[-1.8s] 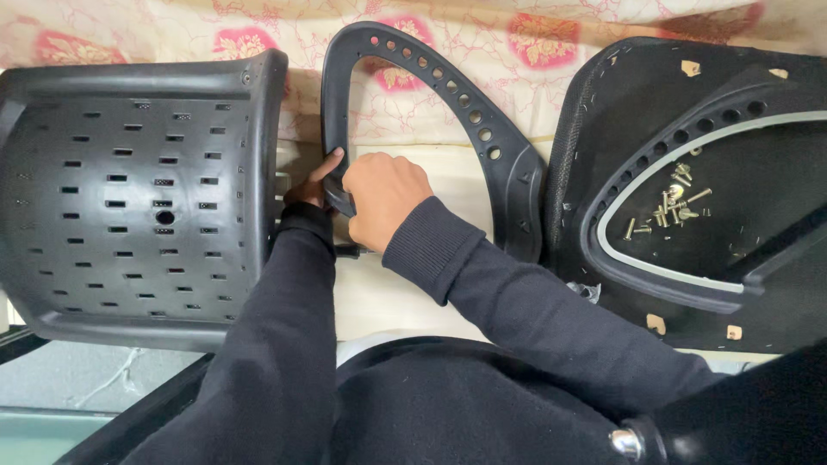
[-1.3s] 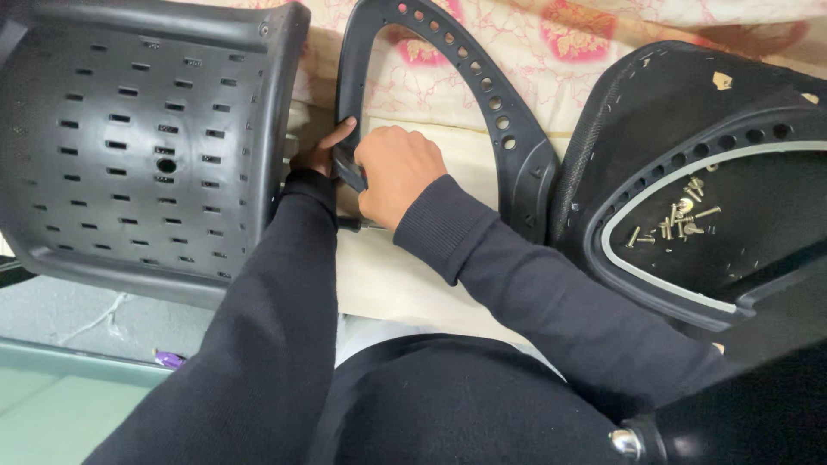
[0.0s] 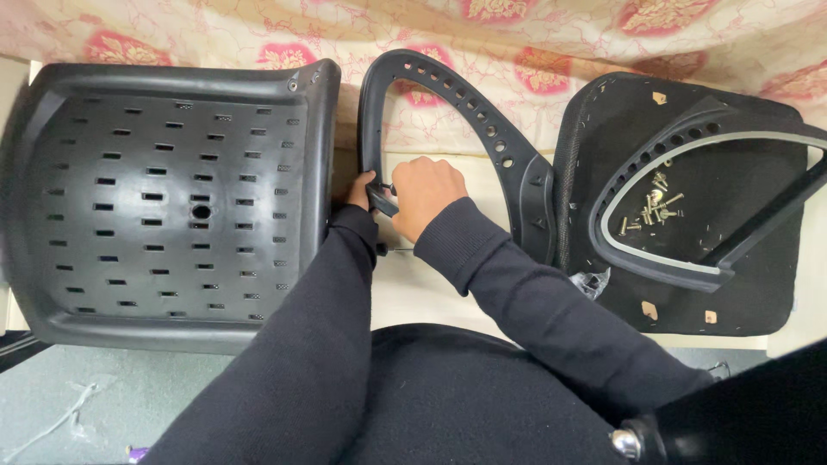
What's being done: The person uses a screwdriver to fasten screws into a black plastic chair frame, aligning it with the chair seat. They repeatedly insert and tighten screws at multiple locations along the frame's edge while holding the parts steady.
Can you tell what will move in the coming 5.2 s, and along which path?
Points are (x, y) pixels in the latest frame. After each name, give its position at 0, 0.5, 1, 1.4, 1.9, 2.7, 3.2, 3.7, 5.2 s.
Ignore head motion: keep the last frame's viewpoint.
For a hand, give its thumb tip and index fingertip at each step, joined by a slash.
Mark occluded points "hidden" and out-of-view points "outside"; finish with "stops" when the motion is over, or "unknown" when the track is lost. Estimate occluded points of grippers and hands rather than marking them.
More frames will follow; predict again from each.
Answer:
screwdriver with dark shaft: (393, 189) (381, 185) (382, 187) (387, 190) (389, 192) (377, 195) (372, 192) (382, 193) (382, 197)
right hand: (402, 204)/(409, 195) (378, 191)/(398, 192) (382, 203)/(396, 194) (381, 200)/(405, 200) (405, 211)/(409, 205) (384, 192)/(406, 181) (392, 214)/(398, 208) (387, 181)/(412, 173) (392, 190)/(410, 201)

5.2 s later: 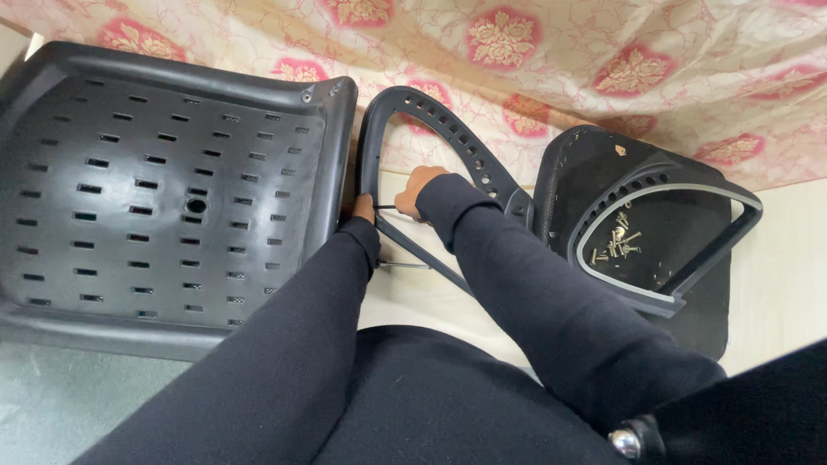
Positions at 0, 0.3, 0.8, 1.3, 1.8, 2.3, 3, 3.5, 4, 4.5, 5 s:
screwdriver with dark shaft: (395, 207) (393, 207) (393, 206) (392, 205) (384, 209) (377, 210) hidden hidden hidden hidden hidden
right hand: (407, 201)/(420, 213) (407, 203)/(422, 212) (403, 201)/(422, 202) (403, 205)/(417, 198) (389, 220)/(402, 209) (375, 208)/(395, 196) (376, 208)/(395, 193) (371, 208)/(395, 188) (373, 207)/(396, 187) (367, 207)/(397, 188) (366, 205)/(397, 188)

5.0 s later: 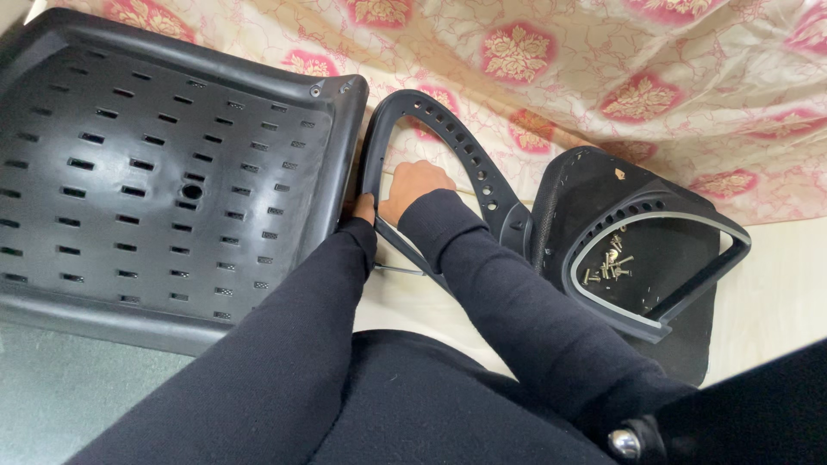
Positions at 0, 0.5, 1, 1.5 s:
right hand: (376, 201)/(407, 186) (380, 202)/(409, 184) (379, 202)/(410, 188) (398, 199)/(419, 187)

